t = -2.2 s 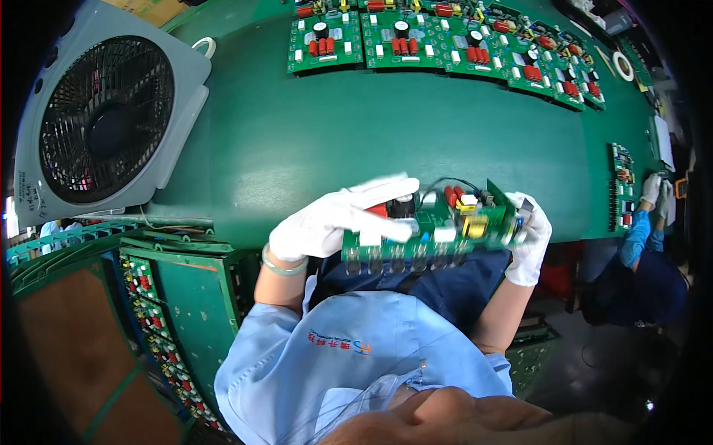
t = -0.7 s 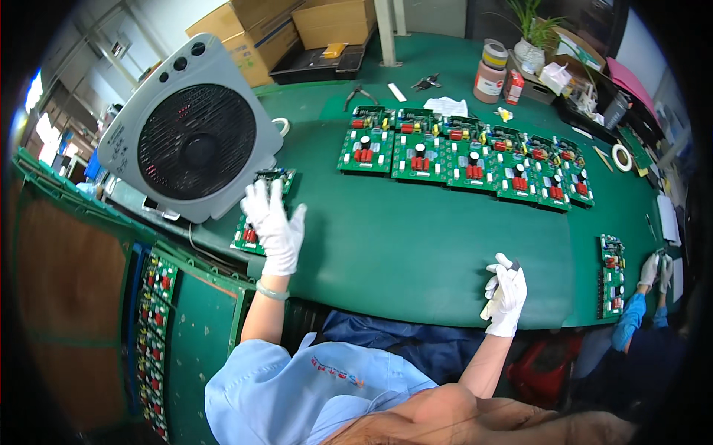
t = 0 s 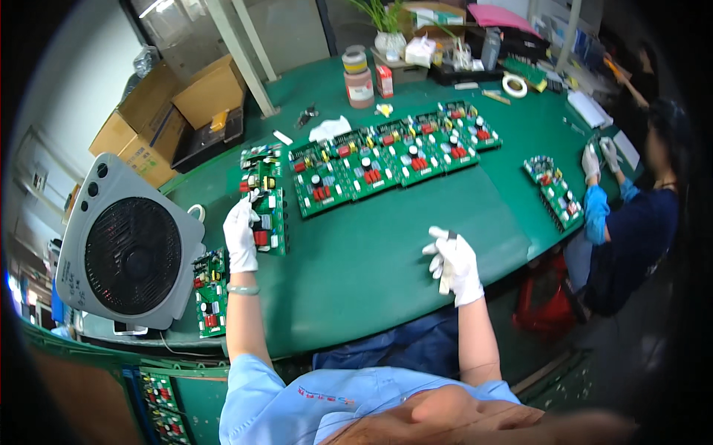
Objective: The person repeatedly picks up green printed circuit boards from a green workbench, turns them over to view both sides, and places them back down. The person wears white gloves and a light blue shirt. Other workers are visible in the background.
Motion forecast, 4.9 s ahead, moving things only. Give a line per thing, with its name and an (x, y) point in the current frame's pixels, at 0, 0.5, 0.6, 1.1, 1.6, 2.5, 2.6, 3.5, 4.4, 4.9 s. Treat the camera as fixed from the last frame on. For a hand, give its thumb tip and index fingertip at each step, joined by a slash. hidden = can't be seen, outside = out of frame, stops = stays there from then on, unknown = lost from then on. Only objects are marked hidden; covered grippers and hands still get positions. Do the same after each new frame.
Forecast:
green printed circuit board: (263, 200) (361, 284) (365, 282) (368, 284) (374, 288) (379, 285) (379, 285) (374, 290) stops
small metal blade tool with taped handle: (451, 238) (446, 249) (440, 256) (454, 269) (459, 277) (457, 273) stops
left hand: (245, 202)/(253, 197) (354, 286)/(358, 275) (342, 276)/(342, 253) (307, 290)/(310, 286) (305, 294)/(310, 291) (307, 285)/(311, 276) (307, 286)/(311, 276) unknown
right hand: (440, 240)/(434, 232) (431, 258)/(428, 253) (428, 263)/(424, 262) (436, 279)/(430, 270) (440, 284)/(433, 278) (439, 282)/(430, 271) (439, 282)/(431, 271) stops

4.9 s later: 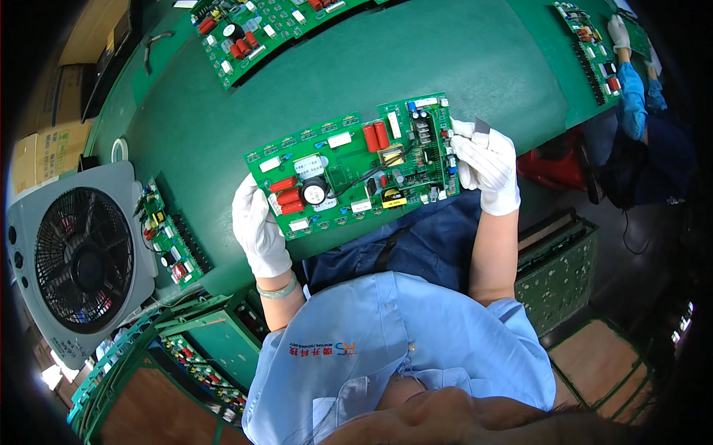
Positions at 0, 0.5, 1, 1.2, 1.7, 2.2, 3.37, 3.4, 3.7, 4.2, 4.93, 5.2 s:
green printed circuit board: (355, 169) (354, 170) (356, 168) (358, 168) (361, 164) (363, 166) (362, 149) (359, 145) (372, 149) (364, 120) (375, 123) (375, 124)
small metal blade tool with taped handle: (481, 130) (481, 126) (477, 119) (478, 118) (480, 116) (482, 116) (474, 112) (471, 112) (506, 109) (457, 143) (381, 196) (352, 215)
left hand: (257, 195)/(261, 170) (261, 197)/(267, 166) (263, 194)/(269, 162) (266, 194)/(271, 163) (269, 192)/(273, 165) (269, 199)/(281, 169) (270, 187)/(255, 160) (266, 182)/(247, 154) (308, 193)/(336, 178) (294, 171)/(317, 130) (295, 173)/(323, 135) (304, 174)/(325, 133)
right hand: (461, 143)/(447, 125) (457, 134)/(446, 118) (456, 131)/(446, 116) (457, 129)/(446, 111) (461, 126)/(451, 110) (463, 127)/(452, 110) (452, 121)/(445, 103) (450, 118)/(443, 101) (488, 110)/(467, 90) (430, 175)/(421, 157) (401, 190)/(378, 157) (377, 204)/(356, 172)

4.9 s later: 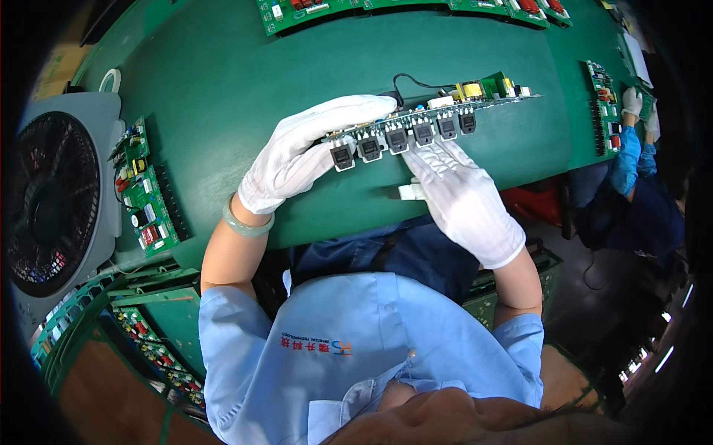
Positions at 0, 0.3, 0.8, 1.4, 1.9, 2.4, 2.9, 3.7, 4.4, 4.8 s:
green printed circuit board: (429, 119) (428, 120) (430, 117) (442, 126) (448, 146) (448, 145) (447, 139) (453, 142) (457, 144) (446, 146)
small metal blade tool with taped handle: (405, 192) (370, 205) (334, 217) (431, 184) (441, 187) (439, 185) (442, 192) (424, 208) (425, 211) (415, 200)
left hand: (343, 145)/(379, 115) (350, 149)/(383, 114) (351, 150)/(384, 114) (386, 174)/(412, 115) (379, 198)/(417, 146) (379, 199)/(416, 145) (386, 208)/(412, 138) (382, 207)/(419, 147) unknown
right hand: (427, 190)/(411, 152) (398, 199)/(384, 161) (361, 212)/(346, 169) (434, 194)/(451, 163) (433, 200)/(448, 185) (436, 201)/(444, 189) (442, 208)/(448, 197) (423, 214)/(429, 185) (420, 215)/(426, 186) (414, 216)/(416, 199)

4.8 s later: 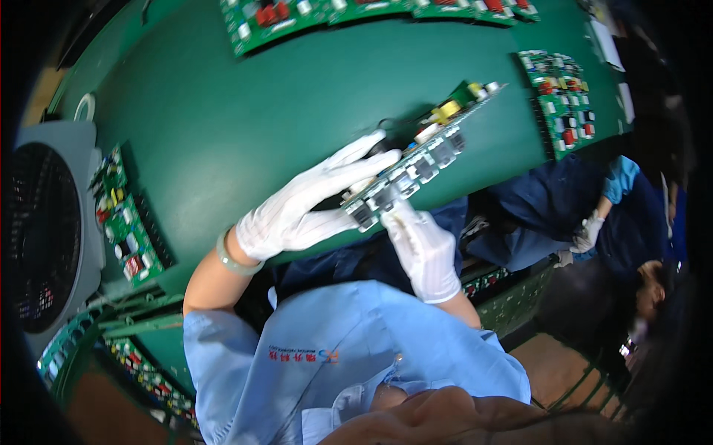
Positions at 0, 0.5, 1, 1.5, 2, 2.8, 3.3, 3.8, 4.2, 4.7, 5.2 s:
green printed circuit board: (421, 151) (415, 141) (400, 134) (416, 138) (422, 142) (422, 144) (427, 145) (421, 141) (419, 141) (411, 140) (399, 138)
small metal blade tool with taped handle: (394, 207) (384, 202) (382, 198) stops
left hand: (359, 224)/(385, 158) (342, 213)/(371, 147) (343, 172)/(357, 133) (362, 214)/(371, 131) (369, 214)/(397, 151) (364, 217)/(386, 153) (367, 209)/(394, 144) (363, 220)/(386, 142) (359, 208)/(381, 146) (356, 203)/(369, 137) (351, 154)/(372, 143)
right hand: (395, 223)/(396, 206) (387, 219)/(390, 192) (381, 216)/(389, 188) (382, 212)/(382, 192) (382, 213)/(383, 186) stops

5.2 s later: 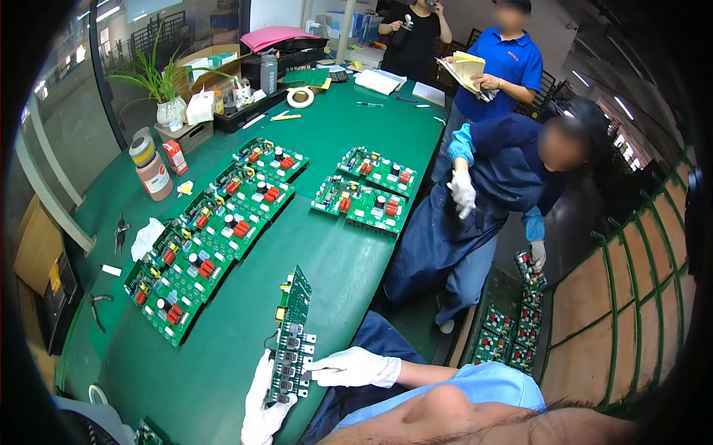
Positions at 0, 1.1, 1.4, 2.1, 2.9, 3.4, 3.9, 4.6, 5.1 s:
small metal blade tool with taped handle: (312, 374) (325, 364) (322, 373) (324, 375) (330, 372) (324, 401) (337, 381) stops
left hand: (269, 368)/(284, 350) (301, 394)/(271, 352) (295, 399)/(279, 361) stops
right hand: (323, 382)/(309, 369) (336, 370)/(323, 360) (340, 376)/(325, 367) (333, 378)/(320, 370) (334, 375)/(325, 366) (339, 414)/(335, 413) (329, 383)/(322, 379) stops

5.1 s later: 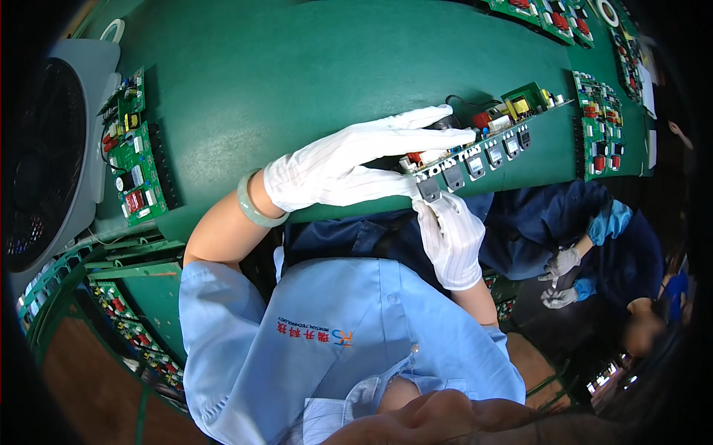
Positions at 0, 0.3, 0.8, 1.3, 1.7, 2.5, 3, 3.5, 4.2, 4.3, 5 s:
small metal blade tool with taped handle: (435, 214) (436, 213) (436, 214) (437, 215) (437, 215) (436, 215) (437, 215) (422, 218) (435, 240) (447, 235) (429, 238)
right hand: (426, 204)/(429, 193) (428, 203)/(431, 192) (426, 204)/(428, 193) (427, 204)/(430, 191) (426, 205)/(430, 193) (425, 204)/(429, 193) (425, 204)/(429, 192) (414, 216)/(413, 200) (410, 239)/(433, 237) (419, 230)/(453, 247) (420, 227)/(427, 209)

